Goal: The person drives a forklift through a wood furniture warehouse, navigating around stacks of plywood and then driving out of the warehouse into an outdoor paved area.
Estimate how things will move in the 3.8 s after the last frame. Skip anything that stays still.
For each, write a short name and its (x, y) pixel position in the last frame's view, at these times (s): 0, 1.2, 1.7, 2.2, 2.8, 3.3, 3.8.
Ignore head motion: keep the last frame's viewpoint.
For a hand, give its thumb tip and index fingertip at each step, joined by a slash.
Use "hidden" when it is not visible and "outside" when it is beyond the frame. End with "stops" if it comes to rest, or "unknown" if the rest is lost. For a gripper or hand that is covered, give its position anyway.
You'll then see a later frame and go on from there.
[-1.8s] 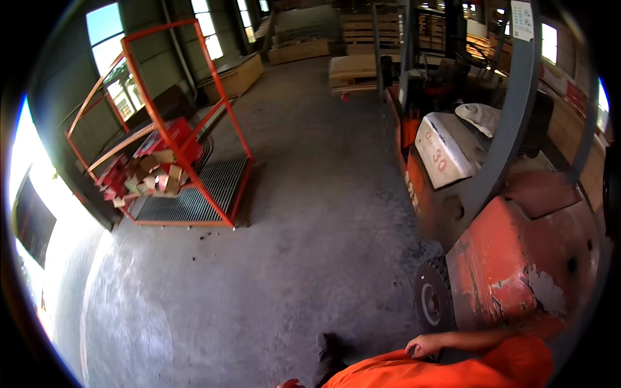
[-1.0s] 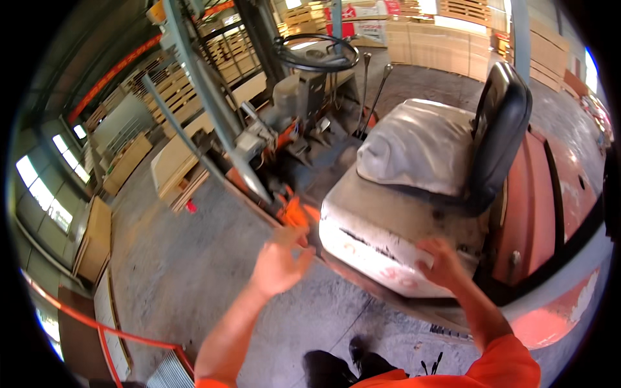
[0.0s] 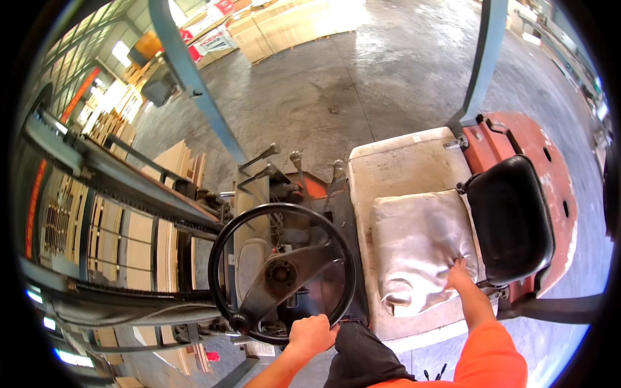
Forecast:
black steering wheel: (281, 274) (269, 292) (282, 282) (278, 275) (276, 282) stops
hydraulic lift lever: (264, 172) (264, 172) (264, 172) (246, 180) (265, 186) (258, 185) (247, 182)
black direction shift lever: (339, 170) (339, 170) (339, 170) (339, 170) hidden hidden (272, 179)
left hand: (339, 328)/(321, 330) (351, 266)/(339, 273) (287, 320)/(275, 323) (307, 316)/(302, 317) (290, 335)/(284, 332) (282, 337)/(277, 333) (278, 335)/(272, 331)
right hand: (447, 290)/(455, 270) (314, 168)/(308, 167) (314, 184)/(309, 181) (256, 176)/(246, 172) (281, 187)/(271, 180) (273, 184)/(263, 180) (280, 182)/(270, 175)

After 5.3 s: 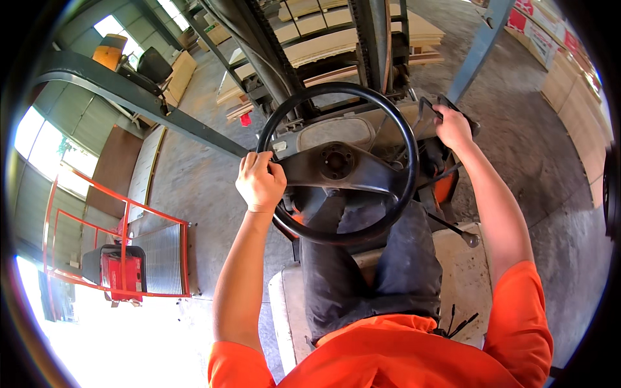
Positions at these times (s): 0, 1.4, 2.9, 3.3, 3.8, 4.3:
black steering wheel: (336, 162) (368, 143) (399, 121) (395, 123) (370, 147) (392, 127)
hydraulic lift lever: (430, 108) (441, 90) (465, 76) (465, 76) (465, 76) (454, 79)
black direction shift lever: (469, 239) (469, 239) (483, 204) (475, 200) (444, 168) hidden
red forklift: (383, 131) (389, 120) (409, 112) (401, 109) (399, 117) (418, 102)
left hand: (268, 163)/(271, 156) (369, 66)/(365, 62) (457, 184)/(463, 172) (400, 196)/(406, 183) (337, 70)/(330, 63) (382, 199)/(389, 190)
right hand: (437, 119)/(436, 107) (449, 108)/(446, 97) (498, 189)/(495, 180) (493, 186)/(493, 187) (471, 150)/(467, 144) (456, 94)/(452, 88)

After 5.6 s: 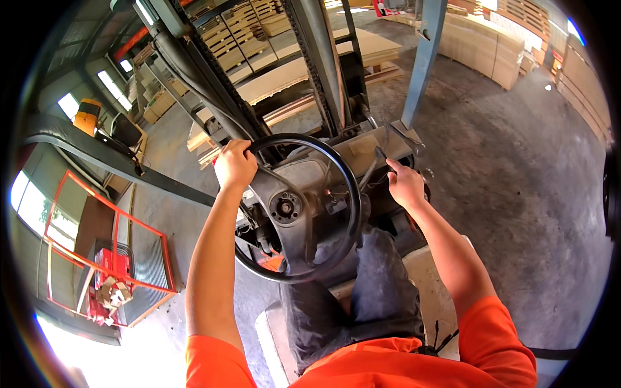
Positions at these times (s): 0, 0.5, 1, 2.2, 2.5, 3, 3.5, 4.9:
black steering wheel: (288, 208) (265, 217) (233, 212) (232, 184) (231, 181) (234, 172) (249, 163) (264, 125)
hydraulic lift lever: (381, 156) (353, 179) (304, 194) (279, 185) (277, 181) (288, 166) (301, 153) (306, 112)
red forklift: (340, 160) (316, 184) (273, 193) (260, 175) (252, 171) (258, 158) (294, 148) (290, 111)
left hand: (244, 153)/(246, 145) (213, 214)/(214, 206) (263, 250)/(265, 246) (245, 157)/(248, 153) (208, 160)/(210, 156) (216, 185)/(217, 183) (275, 141)/(280, 139) (252, 99)/(254, 96)
right hand: (391, 173)/(388, 160) (364, 195)/(365, 182) (322, 205)/(326, 194) (294, 196)/(298, 187) (292, 189)/(297, 181) (302, 178)/(307, 170) (314, 166)/(318, 158) (314, 124)/(317, 118)

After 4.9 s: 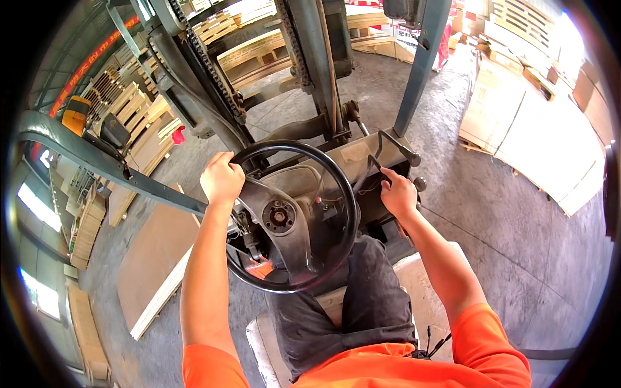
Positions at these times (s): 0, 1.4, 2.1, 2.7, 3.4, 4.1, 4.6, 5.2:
black steering wheel: (282, 216) (254, 113) (255, 86) (258, 71) (263, 63) (257, 51) (260, 51) (264, 44)
hydraulic lift lever: (376, 165) (315, 91) (303, 73) (299, 63) (296, 54) (286, 49) (286, 45) (288, 42)
red forklift: (335, 170) (288, 89) (284, 71) (283, 60) (278, 53) (272, 47) (274, 44) (274, 42)
left hand: (230, 164)/(232, 155) (240, 80)/(241, 77) (269, 61)/(272, 58) (271, 52)/(273, 50) (254, 51)/(255, 50) (264, 57)/(265, 55) (254, 42)/(254, 42) (271, 48)/(271, 47)
right hand: (385, 183)/(384, 169) (319, 99)/(320, 92) (307, 78)/(308, 74) (301, 67)/(302, 63) (297, 57)/(298, 55) (286, 51)/(288, 50) (287, 47)/(288, 45) (289, 43)/(290, 42)

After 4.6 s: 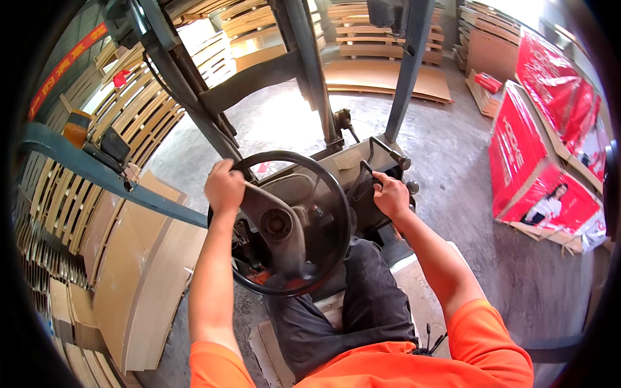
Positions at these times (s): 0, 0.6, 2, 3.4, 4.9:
black steering wheel: (278, 223) (274, 158) (259, 118) (230, 109) (197, 119)
hydraulic lift lever: (369, 171) (346, 127) (296, 101) (264, 97) (232, 104)
red forklift: (330, 175) (301, 132) (270, 101) (239, 98) (208, 108)
left hand: (234, 171)/(235, 164) (313, 190)/(315, 183) (226, 111)/(224, 108) (223, 125)/(222, 123) (219, 107)/(219, 106)
right hand: (378, 186)/(376, 174) (352, 133)/(349, 125) (301, 99)/(298, 97) (267, 95)/(265, 94) (232, 103)/(232, 101)

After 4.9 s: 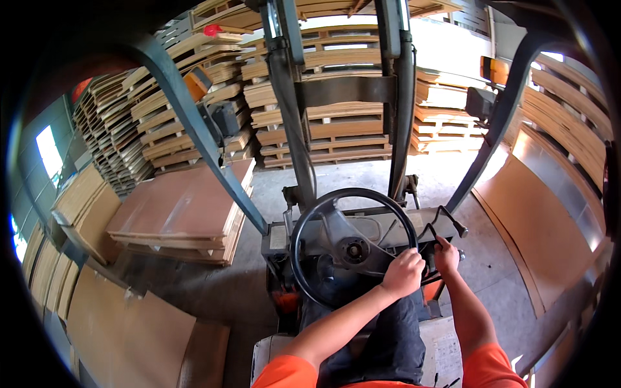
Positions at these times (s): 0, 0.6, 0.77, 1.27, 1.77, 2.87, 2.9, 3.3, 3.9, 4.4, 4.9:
black steering wheel: (354, 250) (336, 217) (337, 207) (336, 182) (333, 169) (326, 148) (327, 148) (330, 146) (325, 147) stops
hydraulic lift lever: (433, 232) (412, 209) (410, 201) (402, 178) (392, 155) (378, 140) (378, 139) (383, 139) (379, 142) stops
black direction shift lever: (461, 256) (461, 256) (461, 256) (461, 256) (461, 256) (461, 256) (461, 256) (461, 256) (385, 183) (392, 199) (391, 191)
red forklift: (393, 225) (374, 198) (372, 191) (365, 170) (356, 156) (351, 138) (350, 138) (352, 137) (354, 140) (370, 143) (353, 135)
left hand: (418, 272)/(419, 269) (295, 210)/(298, 204) (310, 174)/(313, 166) (348, 143)/(351, 139) (334, 133)/(336, 130) (321, 121)/(323, 118) (322, 120)/(324, 117) (324, 119)/(326, 117) (308, 128)/(309, 126) (357, 139)/(361, 139) (302, 152)/(304, 151)
right hand: (439, 246)/(439, 239) (415, 219)/(416, 213) (412, 210)/(413, 204) (405, 185)/(405, 180) (393, 161)/(395, 156) (377, 142)/(380, 139) (378, 141)/(380, 139) (383, 144)/(387, 139) (390, 190)/(393, 192) (394, 208)/(396, 211) (377, 153)/(385, 146)

